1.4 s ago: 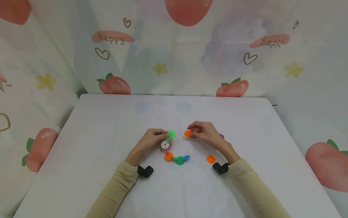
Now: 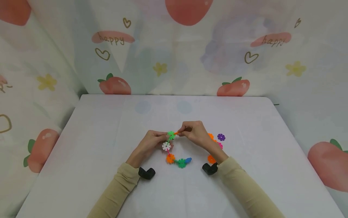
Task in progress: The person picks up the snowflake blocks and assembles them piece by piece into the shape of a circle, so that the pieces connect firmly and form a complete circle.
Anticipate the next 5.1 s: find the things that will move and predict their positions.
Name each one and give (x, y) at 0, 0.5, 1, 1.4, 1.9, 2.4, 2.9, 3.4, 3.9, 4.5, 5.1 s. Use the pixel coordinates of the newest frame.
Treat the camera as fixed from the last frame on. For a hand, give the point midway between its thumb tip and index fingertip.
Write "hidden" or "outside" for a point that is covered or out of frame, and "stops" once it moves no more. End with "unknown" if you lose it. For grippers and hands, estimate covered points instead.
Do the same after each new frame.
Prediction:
multicolored snowflake block chain: (171, 156) (171, 156) (171, 159) (171, 159) (171, 159) (171, 159) (171, 160) (170, 160) (171, 161) (171, 160) (169, 163)
orange snowflake block: (177, 133) (177, 132) (173, 135) (173, 136) (174, 136) (174, 136) (174, 136) (174, 136) (173, 137) (171, 138) (168, 142)
orange snowflake block: (210, 136) (210, 136) (210, 136) (210, 136) (210, 137) (208, 137) (194, 135) (182, 134) (178, 135) (176, 134) (172, 138)
right hand: (185, 134) (183, 133) (187, 134) (199, 136) (215, 136) (214, 137) (201, 135) (189, 133) (184, 133) (182, 132) (185, 134)

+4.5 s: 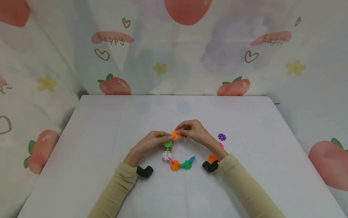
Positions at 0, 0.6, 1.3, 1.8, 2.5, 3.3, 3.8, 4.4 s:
multicolored snowflake block chain: (171, 160) (169, 163) (169, 164) (170, 164) (169, 164) (169, 163) (168, 164) (181, 165)
orange snowflake block: (171, 138) (168, 142) (167, 143) (167, 143) (167, 143) (167, 143) (167, 143) (172, 149)
orange snowflake block: (176, 134) (172, 138) (171, 138) (171, 139) (171, 138) (171, 139) (171, 139) (172, 144)
orange snowflake block: (214, 144) (214, 144) (214, 144) (214, 143) (208, 140) (184, 138) (178, 138) (175, 138)
right hand: (182, 132) (185, 134) (209, 139) (219, 142) (213, 139) (192, 139) (186, 139) (183, 138)

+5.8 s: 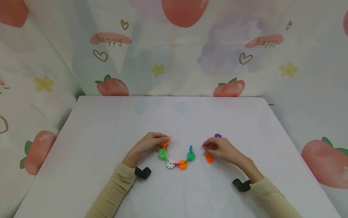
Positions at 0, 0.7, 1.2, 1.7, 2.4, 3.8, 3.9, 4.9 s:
orange snowflake block: (209, 159) (207, 157) (200, 147) (186, 136) (176, 136) (170, 138) stops
right hand: (210, 150) (212, 156) (207, 146) (192, 135) (183, 134) (213, 126) (216, 126) (219, 135)

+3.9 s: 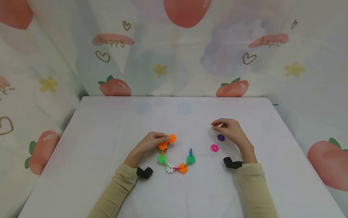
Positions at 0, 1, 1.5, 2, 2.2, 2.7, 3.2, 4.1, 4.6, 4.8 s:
orange snowflake block: (162, 153) (162, 153) (161, 153) (161, 154) (161, 154) (161, 154) (162, 155) (165, 162) stops
orange snowflake block: (163, 146) (162, 146) (162, 146) (162, 147) (162, 147) (162, 148) (163, 148) (162, 155) stops
orange snowflake block: (167, 143) (167, 143) (167, 143) (167, 143) (167, 144) (166, 143) (167, 144) (163, 149) stops
orange snowflake block: (172, 139) (172, 138) (171, 138) (171, 140) (171, 140) (171, 140) (171, 140) (166, 146) stops
purple snowflake block: (221, 137) (215, 137) (205, 135) (190, 135) (184, 137) (177, 139) (175, 140) (171, 140) stops
right hand: (218, 127) (221, 136) (211, 133) (196, 135) (192, 137) (186, 140) (183, 140) (195, 140) (214, 144) (219, 145)

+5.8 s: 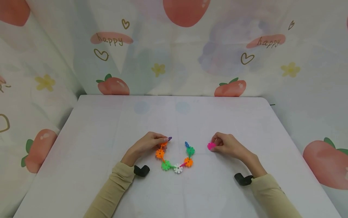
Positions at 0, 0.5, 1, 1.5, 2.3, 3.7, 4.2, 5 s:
pink snowflake block: (212, 146) (201, 140) (191, 138) (181, 136) (173, 139) (174, 137) stops
right hand: (218, 146) (208, 139) (198, 137) (188, 135) (180, 136) (188, 143) (187, 142) (185, 139)

